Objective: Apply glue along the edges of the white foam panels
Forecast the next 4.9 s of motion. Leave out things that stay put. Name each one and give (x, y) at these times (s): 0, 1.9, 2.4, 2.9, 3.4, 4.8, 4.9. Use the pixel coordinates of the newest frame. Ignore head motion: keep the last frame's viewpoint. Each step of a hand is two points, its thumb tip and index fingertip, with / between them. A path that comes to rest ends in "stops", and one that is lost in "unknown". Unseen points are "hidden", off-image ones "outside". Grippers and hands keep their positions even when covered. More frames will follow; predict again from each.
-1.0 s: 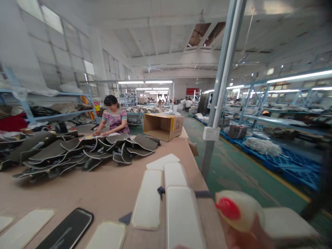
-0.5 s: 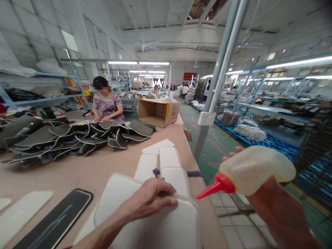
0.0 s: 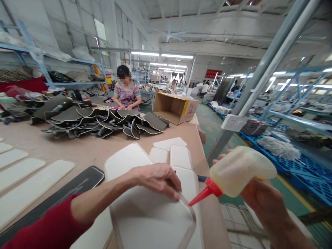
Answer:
glue squeeze bottle with red nozzle: (239, 171) hidden hidden (243, 154) (228, 156) (230, 160) (235, 160)
white foam panel: (148, 207) (124, 196) (137, 195) (148, 194) (150, 211) (143, 200) (144, 197)
left hand: (179, 205)/(177, 205) outside/(182, 234) unknown

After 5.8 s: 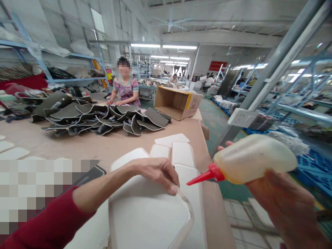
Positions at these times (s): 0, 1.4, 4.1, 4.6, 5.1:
glue squeeze bottle with red nozzle: (253, 159) (241, 170) hidden hidden (249, 180)
white foam panel: (148, 209) (143, 213) (130, 200) (128, 200) (154, 191)
left hand: (179, 202)/(178, 199) (177, 199)/(178, 198) (159, 162)/(157, 167) (153, 153)/(152, 157) (149, 149)/(145, 155)
right hand: (267, 159)/(248, 141) (256, 173)/(234, 149) unknown

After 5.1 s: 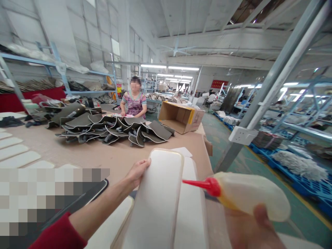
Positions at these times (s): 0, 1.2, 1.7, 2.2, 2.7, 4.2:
glue squeeze bottle with red nozzle: (248, 194) (241, 192) (237, 182) (237, 184) (234, 188) (233, 199)
white foam panel: (158, 201) hidden hidden hidden (156, 200) (154, 206)
right hand: (255, 201)/(246, 182) (243, 198)/(247, 187) (243, 188)/(245, 177) (241, 189)/(244, 175) (238, 194)/(239, 178) (232, 207)/(234, 185)

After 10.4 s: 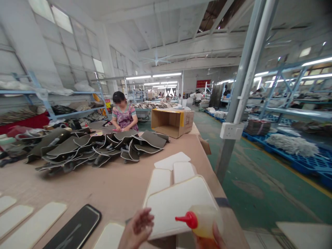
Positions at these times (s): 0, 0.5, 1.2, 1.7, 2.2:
glue squeeze bottle with red nozzle: hidden hidden (245, 192) (246, 200) (252, 209)
white foam panel: hidden (170, 215) outside outside outside

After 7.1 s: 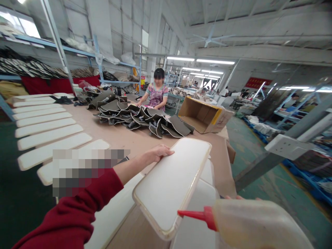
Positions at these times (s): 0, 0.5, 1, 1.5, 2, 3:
glue squeeze bottle with red nozzle: hidden hidden (303, 190) (270, 189) (254, 185) (224, 206)
white foam panel: (174, 180) (168, 176) (167, 177) (169, 179) (169, 180) (177, 181)
left hand: (177, 155)/(173, 154) (172, 152)/(170, 152) (171, 159)/(172, 156) (172, 159)/(174, 155) (170, 160)/(170, 155) (175, 163)/(181, 157)

